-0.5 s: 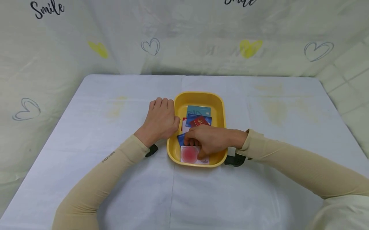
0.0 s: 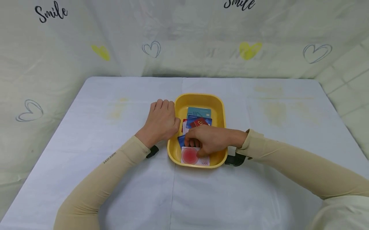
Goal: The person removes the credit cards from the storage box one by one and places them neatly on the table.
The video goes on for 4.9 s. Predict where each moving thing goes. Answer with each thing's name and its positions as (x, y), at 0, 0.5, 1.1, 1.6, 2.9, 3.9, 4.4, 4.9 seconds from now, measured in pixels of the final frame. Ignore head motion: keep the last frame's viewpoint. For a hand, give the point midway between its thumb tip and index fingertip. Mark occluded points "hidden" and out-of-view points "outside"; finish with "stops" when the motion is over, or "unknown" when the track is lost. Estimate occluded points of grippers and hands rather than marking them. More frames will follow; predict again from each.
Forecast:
white card with red circles: (195, 157) (196, 157) (197, 157) (196, 156) (198, 149) (210, 134) (221, 125) (226, 120)
right hand: (196, 153) (196, 149) (195, 151) (194, 148) (202, 139) (219, 123) (232, 114) (238, 109)

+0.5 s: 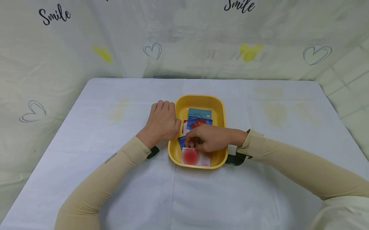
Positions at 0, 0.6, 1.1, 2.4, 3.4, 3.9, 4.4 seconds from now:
white card with red circles: (196, 157) (197, 158) (196, 156) (198, 150) (210, 135) (221, 126) (226, 121)
right hand: (196, 150) (195, 151) (194, 149) (202, 140) (219, 124) (232, 115) (238, 110)

